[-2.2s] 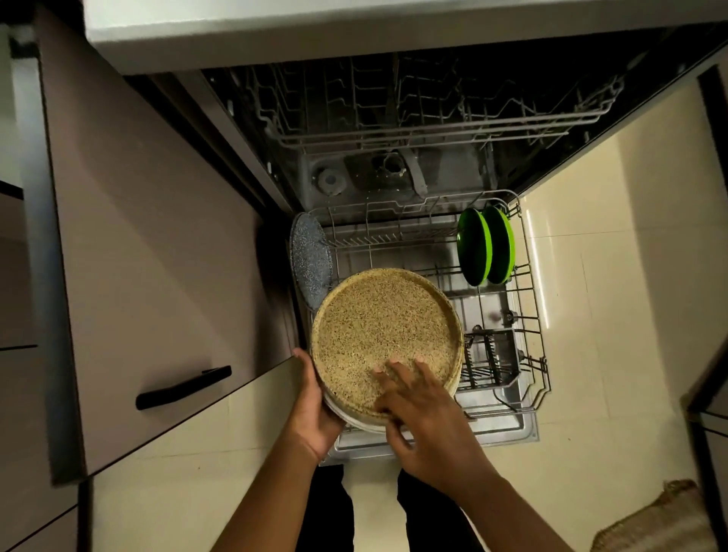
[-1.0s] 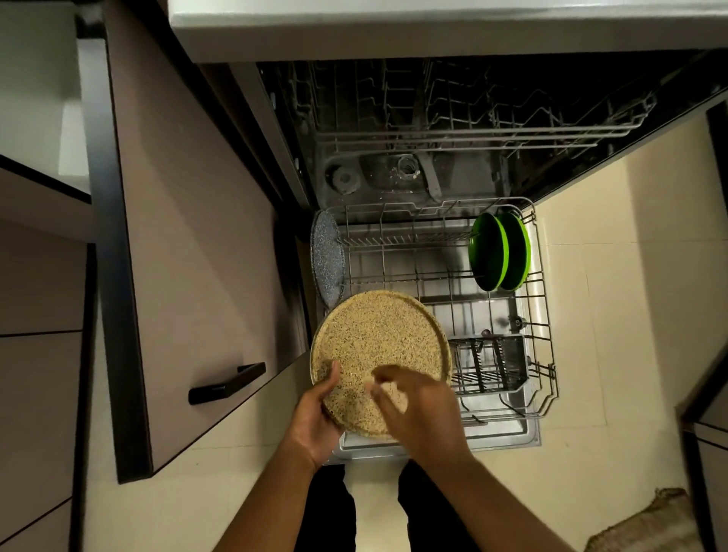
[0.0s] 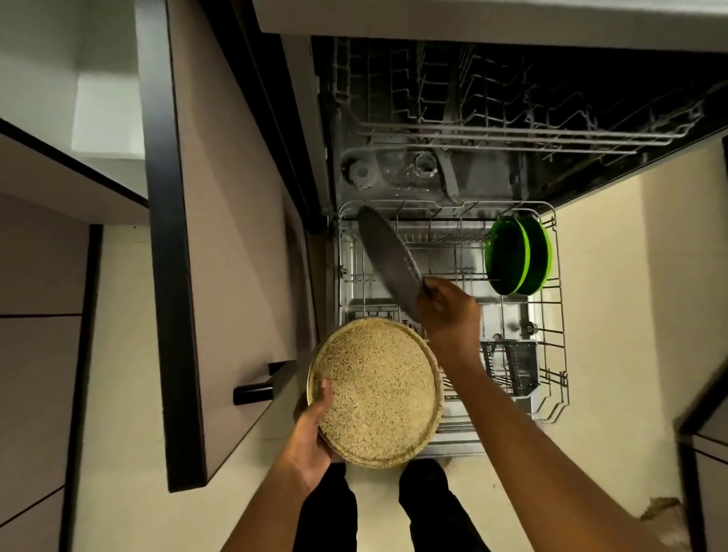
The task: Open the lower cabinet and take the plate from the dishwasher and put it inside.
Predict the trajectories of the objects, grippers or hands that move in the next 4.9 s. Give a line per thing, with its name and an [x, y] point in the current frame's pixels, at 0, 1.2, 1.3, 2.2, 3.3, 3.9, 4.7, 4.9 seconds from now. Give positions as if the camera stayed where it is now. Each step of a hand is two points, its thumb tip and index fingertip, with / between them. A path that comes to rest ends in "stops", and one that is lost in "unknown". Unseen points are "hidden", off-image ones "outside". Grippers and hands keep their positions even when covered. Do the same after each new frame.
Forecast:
grey speckled plate: [391, 262] [452, 351] [454, 347] [464, 320] [476, 324] [452, 331] [465, 357] [473, 369]
green leaf-pattern plate: [507, 255] [507, 255] [507, 255] [542, 256] [474, 310] [450, 317] [437, 336] [414, 328]
green leaf-pattern plate: [538, 253] [538, 253] [538, 253] [538, 253] [538, 253] [536, 255] [538, 325] [495, 345]
left hand: [337, 387]/[346, 386] [414, 342]/[424, 348] [421, 336]/[426, 339] [436, 311]/[434, 314] [439, 311]/[456, 312] [412, 319]/[424, 318] [428, 341]/[448, 339] [431, 355]/[453, 354]
right hand: [421, 296]/[417, 288] [470, 377]/[459, 362] [524, 326]/[515, 319] [562, 271]/[566, 273] [561, 313]/[564, 304] [553, 263]/[555, 265] [615, 363]/[623, 348] [570, 376]/[571, 368]

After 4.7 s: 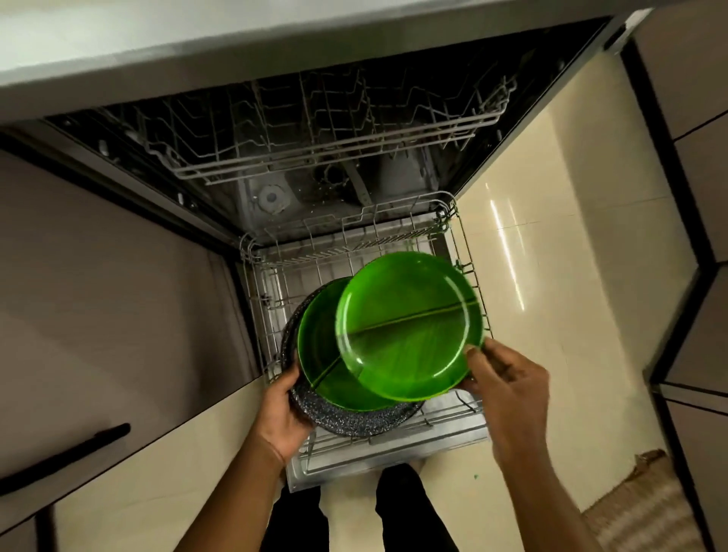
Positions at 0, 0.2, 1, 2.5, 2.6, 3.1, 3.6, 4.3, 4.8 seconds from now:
grey speckled plate: [353, 370] [351, 387] outside hidden hidden hidden outside outside outside
green leaf-pattern plate: [330, 353] [294, 356] hidden hidden hidden hidden hidden hidden hidden
green leaf-pattern plate: [408, 326] [368, 356] [303, 542] hidden hidden hidden outside outside outside
left hand: [308, 364]/[329, 357] [303, 379]/[328, 373] [137, 541]/outside unknown
right hand: [468, 352]/[465, 337] [427, 375]/[421, 368] outside/[442, 493] unknown

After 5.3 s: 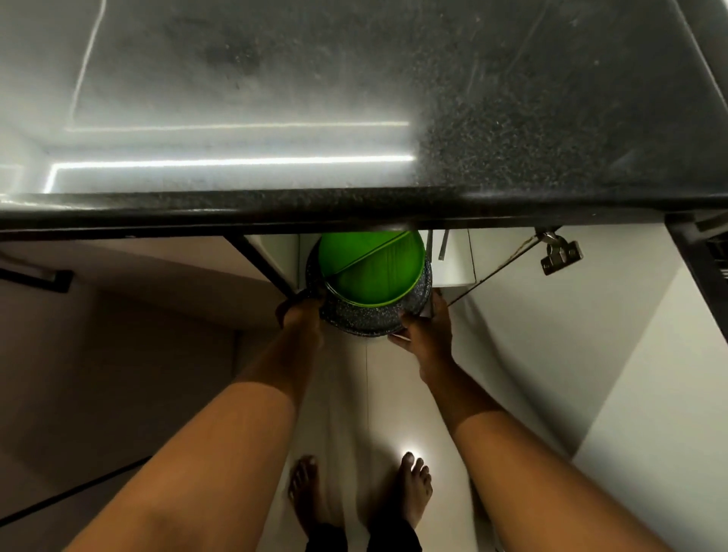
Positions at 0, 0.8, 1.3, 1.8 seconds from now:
grey speckled plate: [369, 285] [369, 272] [372, 228] [372, 219]
green leaf-pattern plate: [371, 263] [370, 245] [373, 209] [374, 205]
left hand: [323, 297]/[319, 299] [359, 385]/[350, 325] [372, 319]/[352, 268] [378, 304]/[359, 255]
right hand: [401, 314]/[423, 285] [404, 366]/[383, 314] [365, 335]/[380, 267] [370, 320]/[379, 255]

